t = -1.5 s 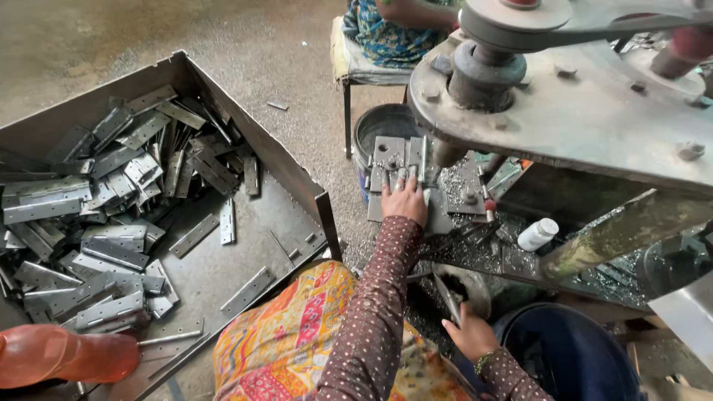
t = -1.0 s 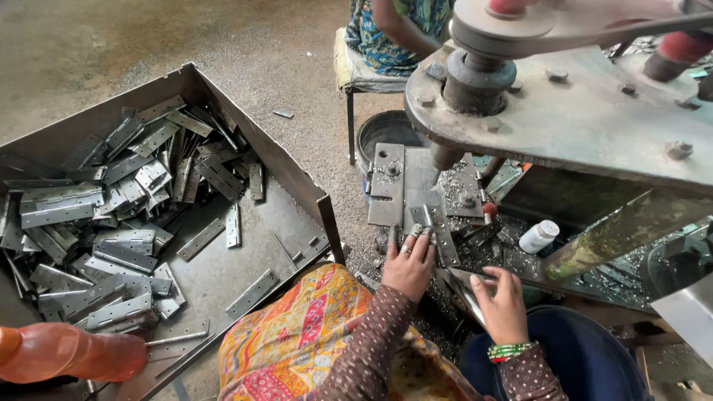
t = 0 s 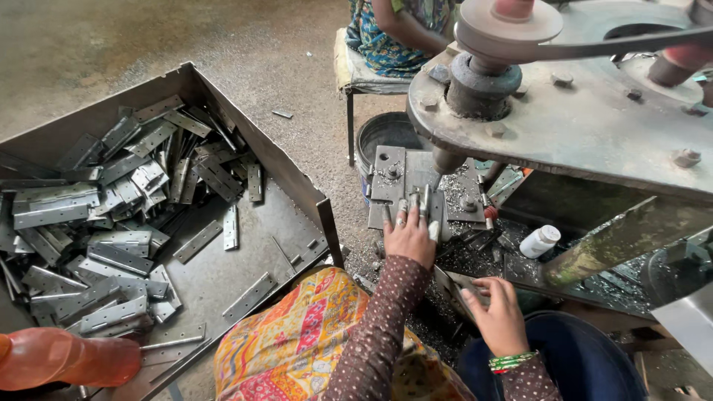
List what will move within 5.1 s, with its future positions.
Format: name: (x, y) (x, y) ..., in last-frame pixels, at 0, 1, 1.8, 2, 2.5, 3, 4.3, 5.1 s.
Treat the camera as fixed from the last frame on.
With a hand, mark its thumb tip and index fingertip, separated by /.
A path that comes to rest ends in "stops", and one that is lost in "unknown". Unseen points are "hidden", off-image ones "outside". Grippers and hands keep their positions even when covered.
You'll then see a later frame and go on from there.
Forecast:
steel hinge: (426, 208) (418, 185) (421, 183) (413, 176) (413, 176) (415, 169) stops
steel hinge: (250, 297) (250, 297) (250, 297) (250, 297) (250, 297) (250, 297) (249, 255) (423, 226)
left hand: (428, 233)/(422, 217) (416, 231)/(413, 220) (420, 222)/(420, 213) (417, 215)/(415, 207) (419, 210)/(417, 202) (406, 222)/(403, 209) (251, 266)/(240, 252) (431, 251)/(419, 232)
right hand: (465, 298)/(478, 287) (445, 327)/(460, 317) (448, 317)/(467, 307) (446, 321)/(467, 312) (448, 319)/(470, 311) (454, 323)/(469, 316) (462, 312)/(477, 310) (451, 313)/(472, 302)

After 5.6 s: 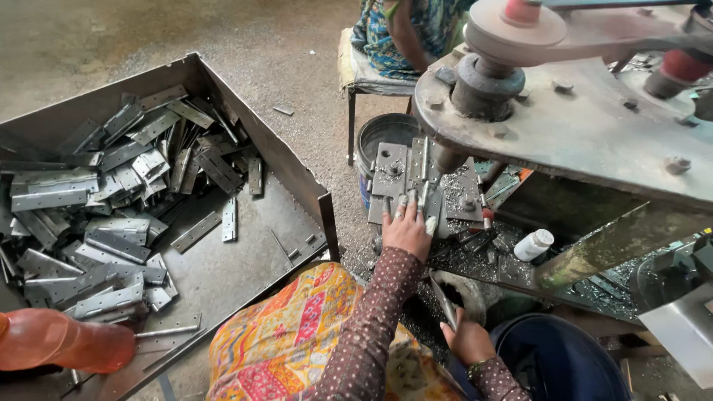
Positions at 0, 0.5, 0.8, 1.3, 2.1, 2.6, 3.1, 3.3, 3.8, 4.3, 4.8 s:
steel hinge: (424, 203) (419, 194) (419, 200) (420, 179) (416, 181) (443, 234) (414, 206) (426, 213) (422, 207) (421, 220) (418, 196)
metal drill press lever handle: (444, 303) (444, 307) (445, 306) (444, 303) (444, 293) (453, 293) (452, 295) (452, 295) (445, 300) (443, 320) (446, 296)
left hand: (421, 232)/(416, 217) (418, 223)/(414, 213) (418, 227)/(416, 218) (421, 222)/(420, 215) (419, 218)/(418, 210) (430, 238)/(432, 233) (420, 231)/(411, 208) (424, 242)/(414, 225) (421, 241)/(415, 227) (419, 242)/(414, 231) (421, 224)/(418, 216)
right hand: (442, 330)/(459, 317) (443, 326)/(462, 311) (443, 324)/(462, 315) (441, 330)/(458, 326) (454, 305)/(467, 304) (467, 282)/(476, 280) (465, 288)/(471, 288) (462, 289)/(468, 290) (439, 322)/(460, 310) (442, 337)/(457, 324) (446, 326)/(466, 319)

